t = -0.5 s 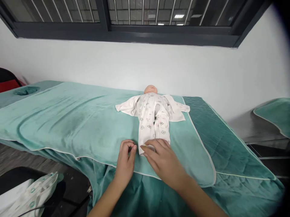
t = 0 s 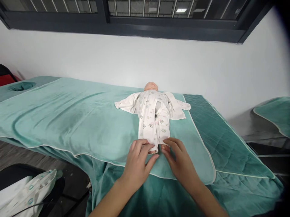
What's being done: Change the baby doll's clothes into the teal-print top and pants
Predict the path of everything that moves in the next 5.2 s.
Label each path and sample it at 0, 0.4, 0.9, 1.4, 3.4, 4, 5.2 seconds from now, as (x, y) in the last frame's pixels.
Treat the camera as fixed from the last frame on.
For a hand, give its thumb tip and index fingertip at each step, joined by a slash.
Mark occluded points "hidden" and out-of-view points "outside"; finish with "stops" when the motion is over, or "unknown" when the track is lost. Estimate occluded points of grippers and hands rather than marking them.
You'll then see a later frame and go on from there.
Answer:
white baby pants with pastel print: (154, 121) (154, 119) (155, 119) (155, 119) (152, 127) (150, 126) (152, 138)
left hand: (155, 154)/(155, 146) (159, 144)/(161, 143) (161, 148)/(164, 147) (166, 149)/(169, 146) (143, 110)/(145, 109) unknown
right hand: (166, 149)/(164, 142) (169, 146)/(167, 142) (182, 148)/(177, 145) (175, 152)/(171, 145) (164, 115)/(160, 113) (163, 120)/(158, 121) (177, 113)/(181, 116)

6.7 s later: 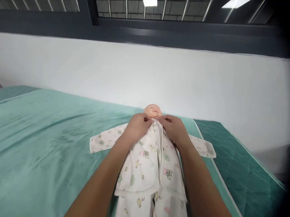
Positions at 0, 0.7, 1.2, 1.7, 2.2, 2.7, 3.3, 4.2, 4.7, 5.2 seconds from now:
left hand: (153, 120)/(152, 124) (156, 119)/(154, 116) (156, 122)/(154, 117) (153, 122)/(158, 122) (152, 124)/(154, 125) (154, 135)/(155, 134) (157, 133)/(157, 137) (157, 135)/(158, 138) (155, 138)/(156, 138) (154, 141)/(152, 141)
right hand: (160, 119)/(159, 124) (157, 123)/(156, 120) (154, 125)/(156, 124) (159, 121)/(158, 127) (166, 124)/(162, 128) (162, 136)/(161, 137) (159, 136)/(160, 133) (157, 147)/(159, 134) (153, 148)/(157, 132) (159, 156)/(166, 150)

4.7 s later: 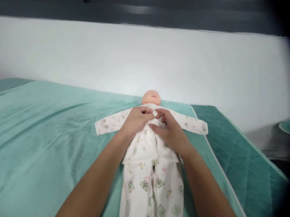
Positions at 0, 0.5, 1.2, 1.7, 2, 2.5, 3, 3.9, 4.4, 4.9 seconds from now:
left hand: (154, 117)/(154, 117) (153, 119)/(152, 119) (160, 127)/(157, 130) (158, 128)/(155, 128) (158, 129)/(154, 129) (158, 133)/(154, 129) (158, 132)/(154, 126) outside unknown
right hand: (152, 126)/(155, 112) (158, 130)/(164, 126) (164, 130)/(163, 132) (161, 134)/(160, 131) (159, 136)/(159, 131) (157, 137)/(159, 132) (158, 131)/(158, 131) unknown

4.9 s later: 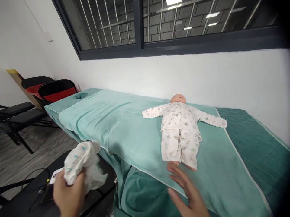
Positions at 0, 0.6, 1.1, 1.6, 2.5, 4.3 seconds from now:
teal-print baby clothes bundle: (83, 165) (186, 164) (224, 147) outside stops
left hand: (86, 169)/(76, 165) (174, 167)/(174, 149) (174, 163)/(174, 153) (167, 160)/(174, 155) (181, 159)/(185, 158) (154, 176)/(159, 172)
right hand: (172, 187)/(171, 168) (190, 176)/(188, 158) (235, 151)/(246, 145) (193, 167)/(190, 160) (207, 170)/(205, 168) (217, 171)/(204, 159)

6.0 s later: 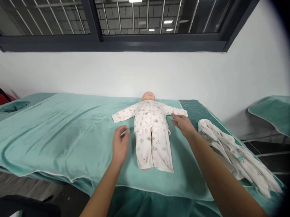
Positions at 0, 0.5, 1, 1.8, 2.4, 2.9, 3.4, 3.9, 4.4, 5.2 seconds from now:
left hand: (128, 131)/(128, 128) (141, 112)/(141, 112) (142, 111)/(142, 110) (148, 96)/(151, 97) (149, 99)/(152, 98) (148, 99)/(153, 97) (148, 99)/(153, 97) (150, 104)/(152, 101) stops
right hand: (169, 114)/(172, 116) (162, 111)/(163, 113) (164, 111)/(164, 111) (155, 98)/(154, 97) (154, 100)/(152, 99) (154, 100)/(151, 99) (154, 100)/(152, 99) (157, 104)/(154, 103) (156, 105)/(153, 103) (154, 103)/(153, 104)

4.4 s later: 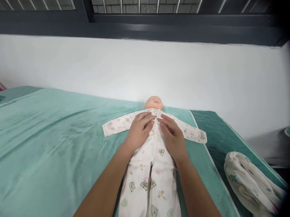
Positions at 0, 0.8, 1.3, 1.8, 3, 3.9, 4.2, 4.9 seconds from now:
left hand: (153, 121)/(158, 116) (153, 122)/(159, 117) (152, 123)/(160, 119) (153, 126)/(155, 128) (155, 133)/(158, 131) (156, 128)/(157, 132) (156, 127)/(156, 132) (155, 129)/(160, 132)
right hand: (163, 124)/(158, 121) (160, 119)/(157, 121) (162, 119)/(162, 121) (161, 131)/(161, 132) (161, 135)/(158, 135) (161, 135)/(156, 134) (160, 135)/(157, 135) (160, 134)/(159, 135)

